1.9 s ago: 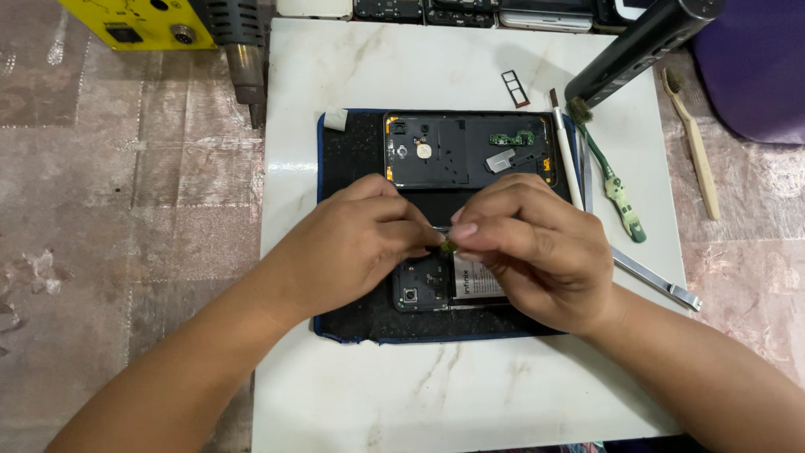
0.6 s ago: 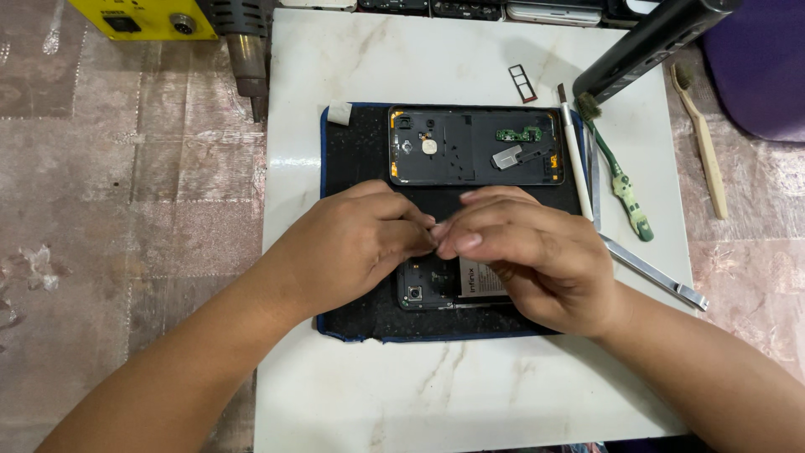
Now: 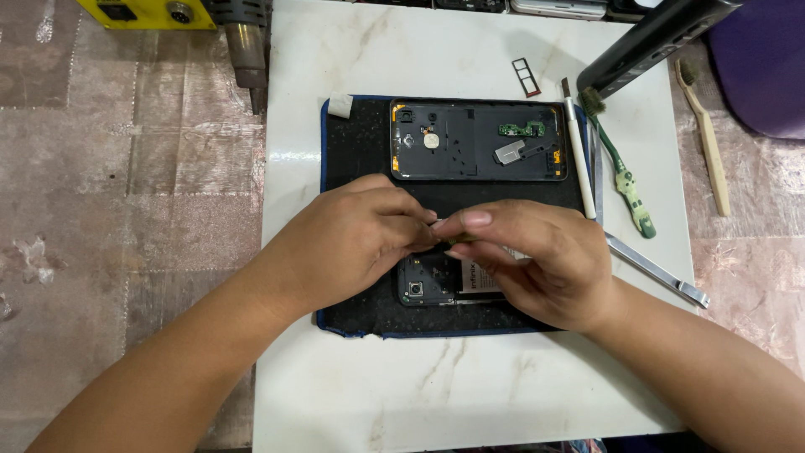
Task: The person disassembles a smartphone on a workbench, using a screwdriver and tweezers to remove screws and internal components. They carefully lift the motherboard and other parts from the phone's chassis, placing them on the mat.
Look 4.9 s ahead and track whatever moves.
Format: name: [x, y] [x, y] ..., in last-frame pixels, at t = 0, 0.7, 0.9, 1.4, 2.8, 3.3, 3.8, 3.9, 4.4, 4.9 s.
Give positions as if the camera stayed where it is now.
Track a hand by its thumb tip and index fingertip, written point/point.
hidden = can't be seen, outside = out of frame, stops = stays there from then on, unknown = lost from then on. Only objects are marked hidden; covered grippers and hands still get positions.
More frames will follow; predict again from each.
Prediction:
yellow-green precision screwdriver: [463, 237] [518, 217] [549, 201] [509, 210] [458, 272] [480, 272] [463, 276] stops
opened phone chassis with battery: [478, 271] [480, 264] [480, 264] [480, 264] [469, 242] [475, 243] [481, 261] stops
left hand: [423, 253]/[432, 244] [449, 247]/[448, 229] [436, 223]/[438, 210] [417, 191]/[442, 172] [412, 318]/[429, 228] [454, 277]/[450, 240] [464, 300]/[475, 228] [451, 293]/[466, 254] [458, 301]/[463, 261] [441, 275]/[449, 266]
right hand: [457, 250]/[466, 217] [501, 233]/[535, 193] [523, 217]/[605, 166] [491, 230]/[527, 167] [460, 281]/[473, 270] [487, 287]/[482, 278] [468, 300]/[470, 290] [478, 283]/[470, 281] [475, 282]/[471, 277] [463, 297]/[469, 291]

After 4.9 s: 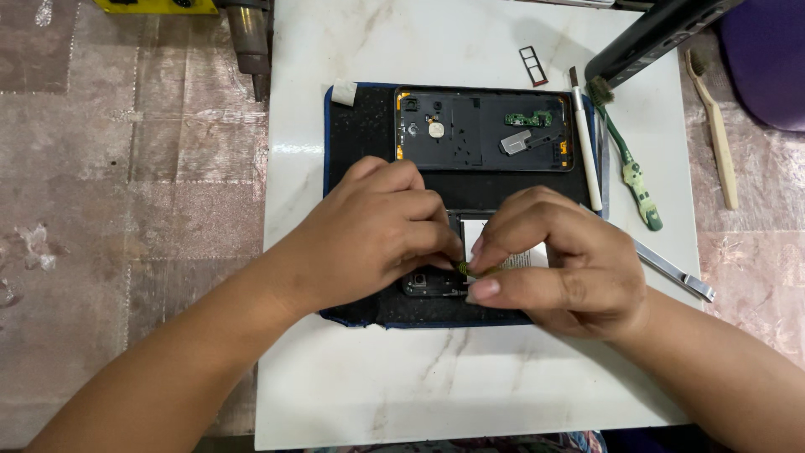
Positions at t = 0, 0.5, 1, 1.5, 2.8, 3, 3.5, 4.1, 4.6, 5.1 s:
yellow-green precision screwdriver: [467, 269] [465, 266] [465, 263] hidden [485, 242] [475, 261] [466, 265] [443, 266] [440, 264] [459, 260]
opened phone chassis with battery: [485, 254] [485, 255] [486, 256] [483, 266] [479, 261] [478, 255] [478, 255] [479, 254] [483, 254] [461, 248]
left hand: [444, 268]/[452, 259] [434, 267]/[446, 264] [433, 264]/[441, 257] [429, 266]/[449, 258] [407, 318]/[425, 210] [409, 316]/[427, 212] [410, 317]/[427, 216] [412, 319]/[427, 217] [404, 318]/[427, 216] [425, 312]/[449, 219]
right hand: [468, 292]/[474, 286] [489, 278]/[478, 279] [494, 271]/[473, 269] [498, 250]/[507, 241] [489, 251]/[497, 210] [480, 264]/[484, 232] [479, 266]/[489, 241] [458, 267]/[468, 254] [442, 287]/[457, 258] [457, 275]/[467, 250]

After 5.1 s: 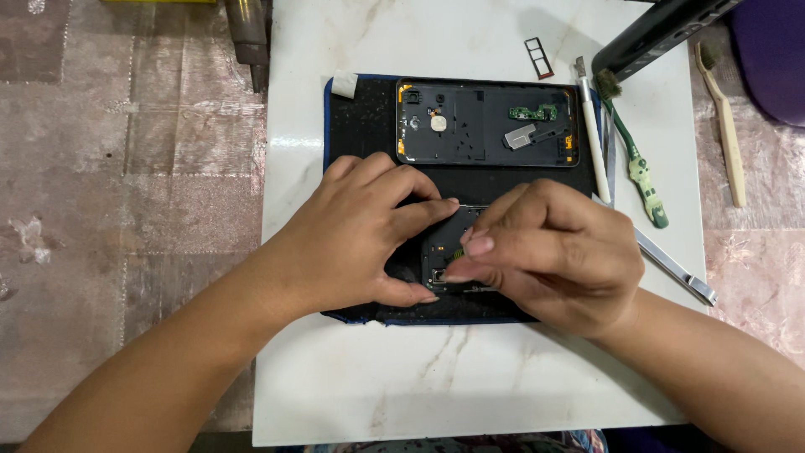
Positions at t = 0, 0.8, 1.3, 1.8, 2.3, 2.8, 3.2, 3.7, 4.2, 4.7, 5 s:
yellow-green precision screwdriver: [460, 253] [460, 254] [459, 255] [463, 258] [474, 260] [471, 259] [464, 263] [490, 253] [520, 241] [516, 193] [487, 195]
opened phone chassis with battery: [463, 242] [501, 242] [480, 278] [501, 243] [502, 246] [506, 248] [506, 253] [470, 219] [498, 256] stops
left hand: [425, 305]/[452, 211] [440, 279]/[446, 261] [447, 284]/[458, 250] [463, 288]/[449, 251] [427, 297]/[442, 232] [426, 303]/[444, 217] [424, 310]/[441, 237] [421, 311]/[437, 241] [453, 263]/[449, 242] [420, 173]/[441, 158] [413, 180]/[443, 155]
right hand: [458, 269]/[469, 243] [460, 285]/[452, 267] [472, 270]/[471, 254] [465, 290]/[474, 259] [474, 300]/[482, 269] [485, 278]/[477, 273] [466, 285]/[462, 279] [470, 267]/[473, 253] [500, 252]/[535, 220] [489, 209]/[534, 161] [470, 206]/[499, 165]

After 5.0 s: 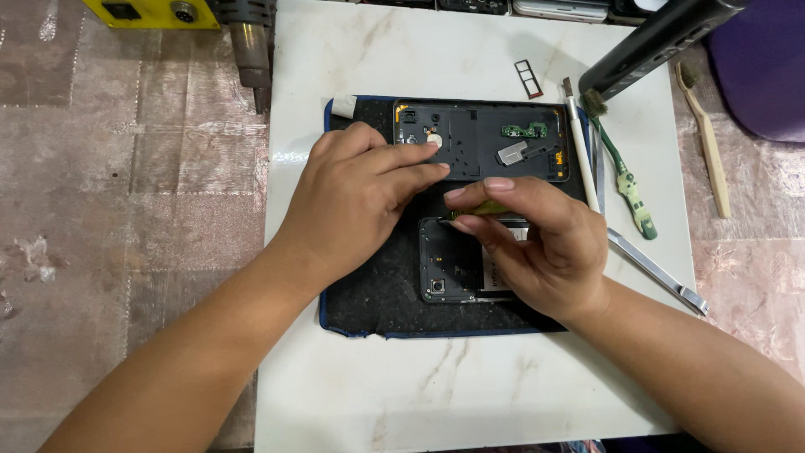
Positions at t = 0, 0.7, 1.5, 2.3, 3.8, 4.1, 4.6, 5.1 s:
yellow-green precision screwdriver: [484, 208] [512, 194] [511, 191] [497, 200] hidden hidden [470, 208] [471, 207]
left hand: [413, 195]/[441, 171] [419, 209]/[435, 202] [415, 174]/[434, 153] [439, 205]/[461, 177] [466, 248]/[487, 164] [463, 234]/[460, 206] [455, 225]/[474, 196] [440, 217]/[441, 208]
right hand: [468, 219]/[495, 180] [486, 209]/[527, 162] [484, 206]/[522, 157] [480, 215]/[503, 175] [484, 216]/[463, 211] [446, 244]/[459, 205] [482, 202]/[475, 177] [481, 211]/[487, 187]

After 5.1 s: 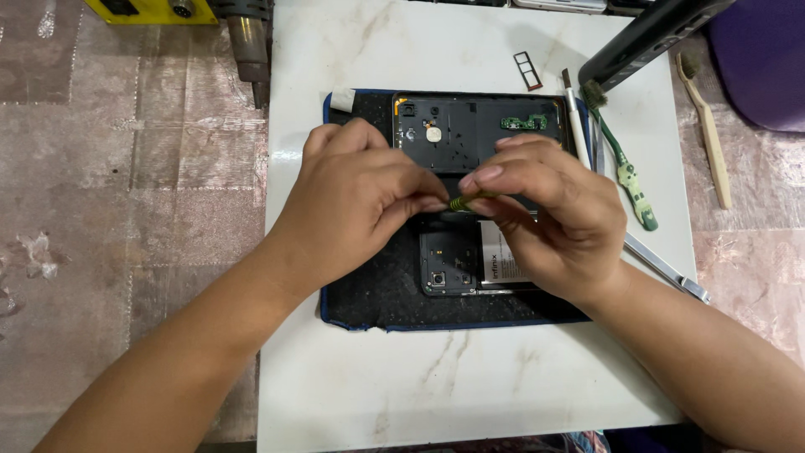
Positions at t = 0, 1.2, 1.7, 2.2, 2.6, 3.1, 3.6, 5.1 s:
yellow-green precision screwdriver: [468, 198] hidden [462, 202] [455, 203] [458, 204] [488, 184] [510, 177] [485, 188]
left hand: [437, 210]/[438, 200] [408, 220]/[419, 223] [408, 219]/[422, 221] [407, 222]/[420, 222] [407, 223]/[420, 225] [417, 225]/[426, 222] [428, 210]/[435, 210] [417, 229]/[425, 228]
right hand: [478, 202]/[483, 177] [472, 212]/[452, 205] [461, 209]/[475, 188] [456, 207]/[465, 182] [453, 219]/[462, 184] [469, 203]/[495, 146] [486, 196]/[533, 132] [467, 206]/[493, 152]

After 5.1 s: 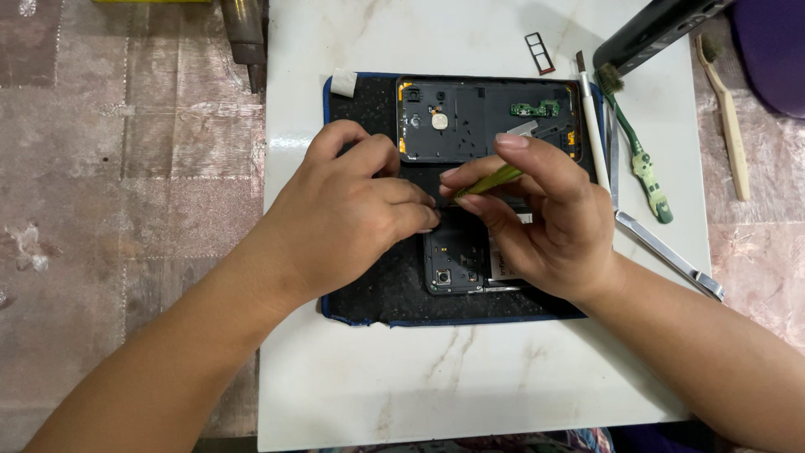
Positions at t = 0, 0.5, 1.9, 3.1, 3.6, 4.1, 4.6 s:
yellow-green precision screwdriver: [491, 181] [472, 197] [532, 196] [479, 207] [475, 209] [446, 227] [445, 225]
opened phone chassis with battery: [494, 255] [496, 255] [503, 256] [482, 260] [482, 260] [485, 268] [505, 238]
left hand: [419, 223]/[427, 221] [415, 226]/[419, 221] [454, 212]/[450, 197] [425, 308]/[419, 208] [425, 309]/[419, 211] [428, 311]/[427, 209] [429, 315]/[430, 212]
right hand: [471, 199]/[501, 143] [448, 211]/[478, 167] [489, 205]/[586, 162] [455, 230]/[493, 171] [452, 230]/[487, 174] [436, 248]/[454, 213] [427, 263]/[436, 248]

